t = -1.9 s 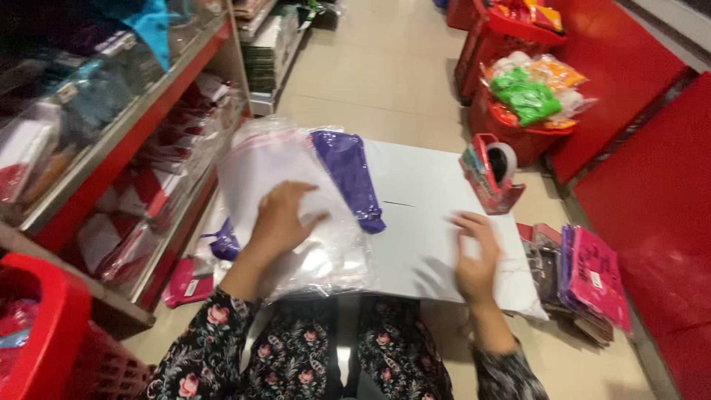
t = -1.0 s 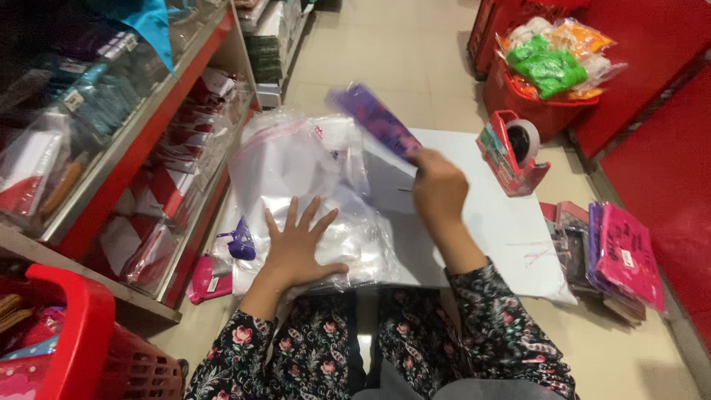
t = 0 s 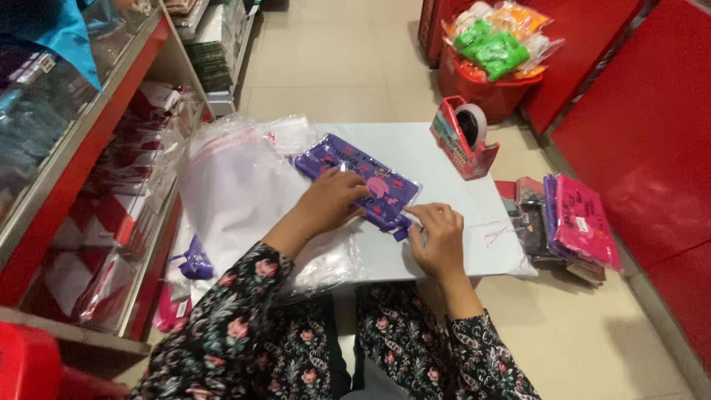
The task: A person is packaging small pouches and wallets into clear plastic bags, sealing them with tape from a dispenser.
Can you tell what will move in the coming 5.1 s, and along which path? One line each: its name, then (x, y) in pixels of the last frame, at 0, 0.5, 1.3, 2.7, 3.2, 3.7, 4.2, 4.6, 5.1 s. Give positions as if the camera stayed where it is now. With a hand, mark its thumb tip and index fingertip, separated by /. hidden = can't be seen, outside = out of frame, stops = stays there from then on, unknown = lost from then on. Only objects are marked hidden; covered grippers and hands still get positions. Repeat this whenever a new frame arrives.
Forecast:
small white price label: hidden (416, 211) (387, 195) (386, 184) stops
strip of clear tape: hidden hidden hidden hidden hidden (491, 143) (490, 150) (486, 162) (390, 183)
left hand: (362, 213)/(371, 196) (373, 212)/(372, 198) (373, 212)/(381, 190) (366, 214)/(385, 206) (366, 215)/(385, 209) (367, 215)/(384, 208) (368, 213)/(382, 200) (369, 214)/(379, 192) (370, 214)/(377, 177)
right hand: (412, 227)/(405, 213) (423, 220)/(413, 213) (395, 204)/(384, 205) (407, 184)/(412, 165) (471, 144)/(480, 149) (497, 137)/(494, 145) (488, 151)/(492, 156) (488, 160)/(491, 167) (396, 203)/(388, 170)

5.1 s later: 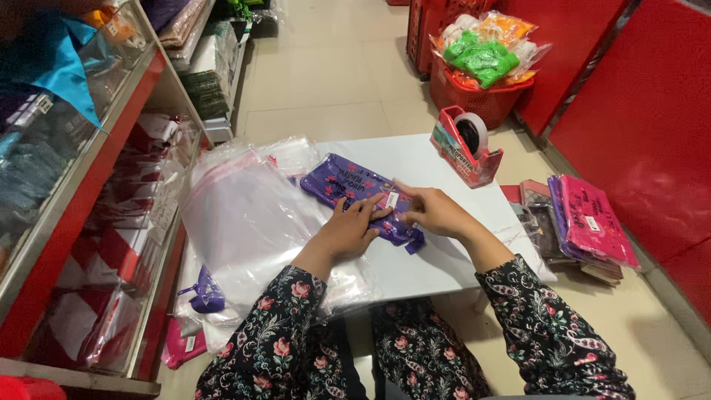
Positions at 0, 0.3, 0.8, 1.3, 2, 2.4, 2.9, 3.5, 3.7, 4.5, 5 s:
left hand: (378, 232)/(382, 194) (378, 232)/(381, 191) (378, 233)/(377, 209) (377, 232)/(383, 223) (375, 230)/(388, 213) (376, 230)/(388, 216) (365, 178)/(367, 182) (308, 282)/(305, 263) (305, 265)/(303, 262) (302, 261)/(305, 257) (320, 291)/(304, 251)
right hand: (403, 219)/(392, 186) (396, 216)/(391, 173) (389, 219)/(385, 181) (387, 219)/(385, 194) (394, 221)/(403, 190) (391, 219)/(405, 186) (384, 214)/(405, 188) (393, 197)/(402, 196) (378, 208)/(381, 206) (316, 300)/(299, 285) (311, 289)/(315, 282)

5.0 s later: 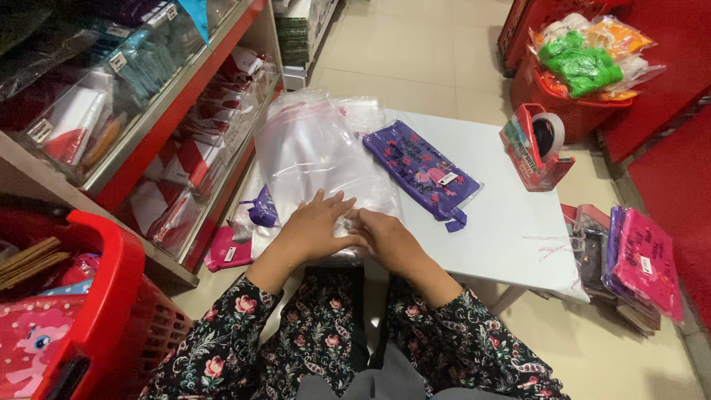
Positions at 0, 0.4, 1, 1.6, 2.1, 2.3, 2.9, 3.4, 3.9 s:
clear plastic bag: (353, 231) (367, 223) (436, 188) (476, 154) (430, 161) (411, 147) (413, 153) (420, 161) (419, 162)
left hand: (360, 239)/(354, 202) (330, 222)/(345, 200) (330, 227)/(343, 199) (393, 184)/(380, 137) (399, 160)/(403, 154) (385, 149)/(387, 153) (370, 147)/(379, 142) (404, 206)/(414, 172) (403, 214)/(412, 176)
right hand: (351, 237)/(356, 232) (416, 210)/(399, 210) (562, 136)/(561, 132) (517, 111)/(504, 111) (431, 164)/(436, 158) (434, 165)/(432, 160) (457, 191)/(446, 196) (479, 179)/(481, 184) (486, 168)/(487, 164)

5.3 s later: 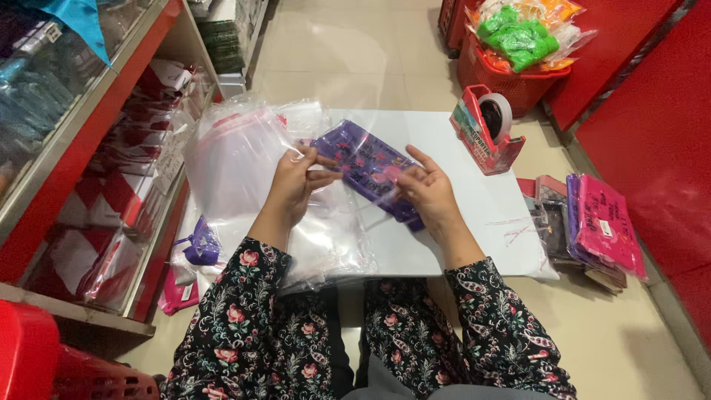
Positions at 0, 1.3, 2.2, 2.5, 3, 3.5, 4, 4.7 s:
purple printed pouch: (370, 169) (370, 169) (378, 168) (375, 166) (390, 166) (454, 131) (465, 220) (448, 177)
clear plastic bag: (355, 139) (353, 156) (350, 141) (344, 142) (342, 140) (342, 140) (345, 143) (349, 144)
left hand: (315, 147)/(311, 152) (365, 252)/(375, 182) (332, 159)/(326, 160) (330, 160)/(324, 161) (331, 160)/(323, 161) (330, 163)/(323, 168) (326, 163)/(326, 166) (331, 165)/(329, 171)
right hand: (401, 176)/(409, 148) (410, 179)/(426, 162) (386, 221)/(394, 157) (387, 213)/(389, 184) (417, 194)/(409, 192) (520, 162)/(512, 134) (532, 207)/(511, 179) (515, 181)/(494, 161)

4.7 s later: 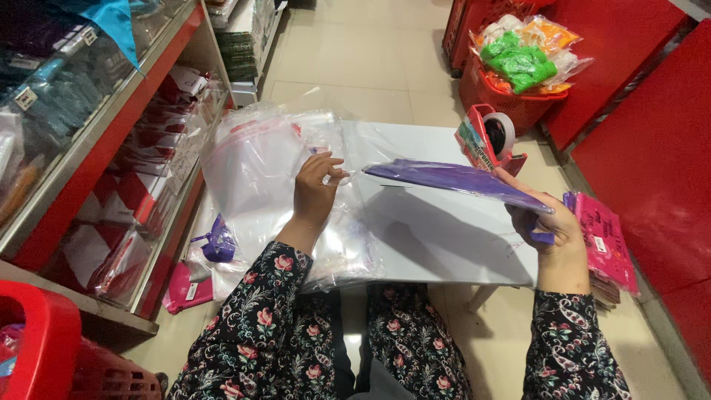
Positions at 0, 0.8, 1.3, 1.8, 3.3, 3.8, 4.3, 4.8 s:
purple printed pouch: (455, 183) (447, 188) (428, 188) (423, 177) (358, 169) (367, 170) (357, 178) (352, 172)
clear plastic bag: (361, 150) (375, 158) (389, 173) (389, 176) (360, 174) (366, 173) (359, 181) (353, 178)
left hand: (343, 169)/(341, 175) (347, 172)/(339, 179) (352, 178)/(357, 169) (366, 197)/(369, 167) (348, 184)/(354, 155) (344, 178)/(350, 152) (340, 176)/(346, 152) (361, 203)/(366, 173)
right hand: (517, 191)/(497, 173) (503, 194)/(488, 171) (482, 189)/(473, 164) (477, 188)/(470, 163) (405, 159)/(403, 158) (391, 158)/(401, 142) (389, 174)/(399, 179) (388, 187)/(384, 187)

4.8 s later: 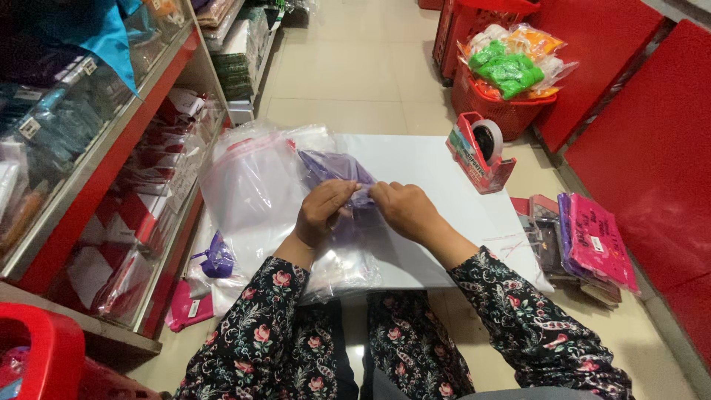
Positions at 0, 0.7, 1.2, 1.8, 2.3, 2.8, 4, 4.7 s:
purple printed pouch: (344, 183) (346, 175) (352, 176) (360, 179) (367, 175) (364, 179) (389, 169) (397, 153)
clear plastic bag: (347, 189) (348, 185) (354, 187) (360, 186) (368, 186) (365, 187) (390, 164) (395, 144)
small white price label: hidden hidden hidden hidden hidden hidden (425, 177) (438, 154)
left hand: (355, 214)/(359, 184) (354, 216)/(358, 189) (358, 201)/(358, 195) (367, 212)/(363, 207) (355, 203)/(358, 198) (362, 200)/(361, 200) (315, 150)/(309, 146) (308, 125)/(310, 127)
right hand: (382, 197)/(378, 196) (374, 189)/(377, 187) (386, 188)/(387, 186) (409, 207)/(399, 196) (427, 197)/(420, 189) (375, 228)/(376, 199) (467, 142)/(469, 142) (472, 92)/(469, 89)

